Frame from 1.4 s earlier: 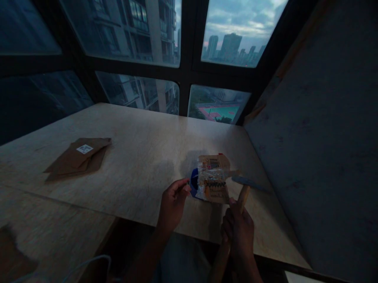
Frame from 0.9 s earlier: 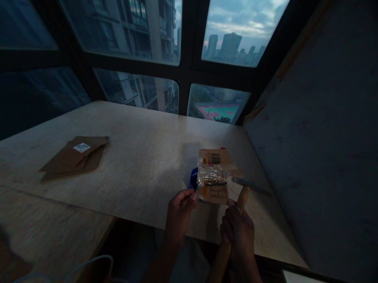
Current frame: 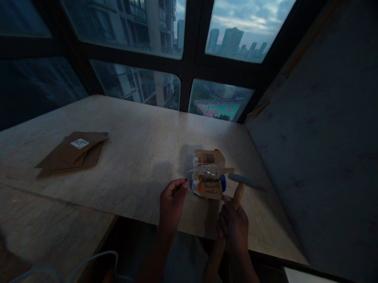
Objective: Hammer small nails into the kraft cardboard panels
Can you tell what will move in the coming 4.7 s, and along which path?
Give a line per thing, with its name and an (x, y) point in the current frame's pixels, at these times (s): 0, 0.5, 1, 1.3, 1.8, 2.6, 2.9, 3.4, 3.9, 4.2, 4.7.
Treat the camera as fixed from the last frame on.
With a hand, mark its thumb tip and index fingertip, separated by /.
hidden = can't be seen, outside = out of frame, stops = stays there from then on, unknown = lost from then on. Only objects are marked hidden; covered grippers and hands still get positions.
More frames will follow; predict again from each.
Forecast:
wooden-handled hammer: (237, 198) (251, 205) (248, 203) (249, 203) (255, 198) (224, 190) (221, 190) (222, 189) (231, 188) (241, 188) (257, 206)
small black nail: (186, 180) (198, 172) (199, 176) (200, 178) (202, 178) hidden hidden hidden hidden hidden hidden
left hand: (189, 183)/(187, 182) (198, 175)/(198, 171) (199, 179)/(200, 172) (199, 180)/(201, 175) (199, 180)/(202, 177) (199, 182)/(198, 175) (199, 182)/(198, 177) (199, 181)/(199, 177) (200, 182)/(201, 174) (199, 182)/(200, 173) (209, 188)/(212, 170)
right hand: (226, 196)/(226, 205) (236, 203)/(236, 208) (236, 202)/(235, 208) (236, 203)/(236, 208) (247, 203)/(240, 201) (228, 203)/(221, 202) (226, 204)/(218, 202) (226, 202)/(218, 202) (231, 197)/(222, 196) (241, 199)/(232, 195) (254, 214)/(245, 211)

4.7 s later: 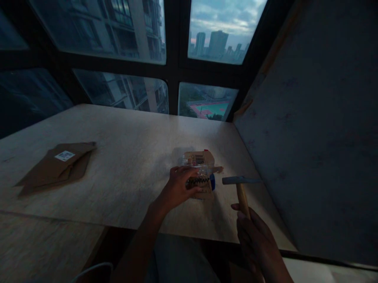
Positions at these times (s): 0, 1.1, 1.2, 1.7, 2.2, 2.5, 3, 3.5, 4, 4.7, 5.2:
wooden-handled hammer: (243, 201) (245, 207) (248, 208) (238, 229) (248, 234) (244, 231) (170, 216) (152, 214) (264, 259) (287, 282) outside
printed kraft cardboard panel with clear tape: (199, 174) (200, 174) (198, 175) (198, 174) (199, 174) (200, 175) (197, 177) (197, 177) (198, 176) (200, 172) (250, 189)
left hand: (198, 189)/(199, 170) (199, 184)/(197, 172) (198, 185)/(196, 170) (200, 186)/(203, 168) (200, 184)/(202, 172) (200, 185)/(201, 171) (151, 226)/(160, 216) (161, 280)/(161, 239) (199, 199)/(199, 199) (203, 198)/(200, 200) (258, 212)/(250, 218)
right hand: (239, 209)/(233, 207) (241, 216)/(234, 212) (243, 218)/(235, 214) (237, 248)/(226, 234) (247, 250)/(234, 239) (240, 246)/(229, 233) (174, 230)/(169, 213) (154, 229)/(153, 208) (250, 257)/(248, 237) outside/(266, 265) outside/(296, 274)

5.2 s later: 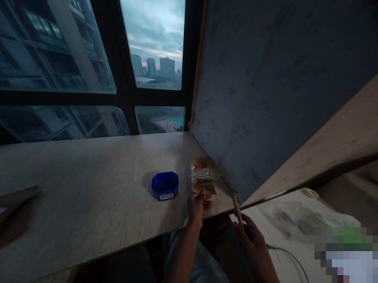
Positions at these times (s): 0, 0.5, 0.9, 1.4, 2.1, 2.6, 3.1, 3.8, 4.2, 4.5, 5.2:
wooden-handled hammer: (238, 212) (236, 209) (231, 211) (195, 211) (193, 201) (189, 193) stops
printed kraft cardboard panel with clear tape: (203, 176) (211, 181) (209, 181) (209, 181) (209, 181) (209, 181) (209, 179) stops
left hand: (206, 188)/(206, 195) (215, 186)/(216, 196) (205, 196)/(203, 207) (187, 214)/(187, 218) (199, 216)/(194, 211) (202, 230)/(194, 223) (199, 233)/(194, 230) (196, 210)/(196, 209) (205, 200)/(210, 197) (208, 199)/(213, 196) (207, 188)/(210, 186)
right hand: (234, 219)/(231, 214) (235, 215)/(233, 211) (233, 220)/(228, 215) (198, 220)/(195, 210) (194, 199)/(190, 193) (200, 196)/(196, 190) (204, 194)/(201, 196) (219, 184)/(216, 186) (217, 183)/(215, 186) (212, 180)/(210, 181) (219, 184)/(216, 182)

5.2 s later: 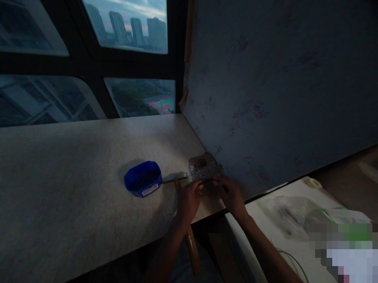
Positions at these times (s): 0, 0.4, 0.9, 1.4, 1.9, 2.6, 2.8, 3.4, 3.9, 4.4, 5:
printed kraft cardboard panel with clear tape: (205, 173) (205, 172) (208, 176) (37, 276) outside outside outside outside outside outside outside
left hand: (200, 186)/(204, 182) (205, 186)/(206, 185) (204, 192)/(207, 188) outside outside outside outside outside outside outside outside
right hand: (215, 183)/(211, 179) (215, 187)/(213, 181) (218, 189)/(217, 186) outside/(87, 265) outside outside outside outside outside outside outside

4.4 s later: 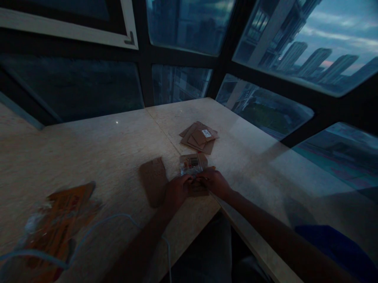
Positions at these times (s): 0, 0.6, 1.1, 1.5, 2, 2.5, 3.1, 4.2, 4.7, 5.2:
left hand: (189, 181)/(194, 179) (190, 181)/(194, 180) (189, 179)/(194, 179) (186, 171)/(186, 169) (173, 164)/(175, 164) (181, 166)/(175, 179) (189, 185)/(194, 184) unknown
right hand: (198, 177)/(195, 179) (201, 187)/(199, 189) (199, 169)/(195, 168) (188, 168)/(186, 169) (180, 165)/(173, 162) (196, 182)/(200, 178) (199, 185)/(194, 189) (200, 179)/(195, 180) (198, 174)/(200, 176) (199, 179)/(196, 183)

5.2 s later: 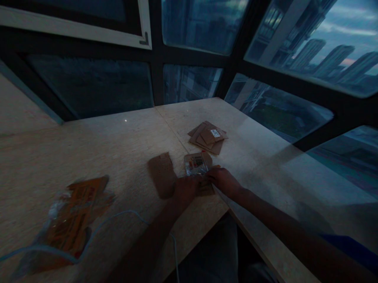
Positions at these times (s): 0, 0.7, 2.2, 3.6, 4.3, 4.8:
printed kraft cardboard panel with clear tape: (199, 173) (197, 171) (195, 168) stops
left hand: (199, 183)/(201, 181) (195, 172)/(198, 173) (190, 170)/(193, 169) (223, 186)/(221, 165) (173, 160)/(169, 154) (111, 203)/(101, 192)
right hand: (208, 178)/(205, 182) (216, 172)/(213, 171) (214, 170)/(212, 171) unknown

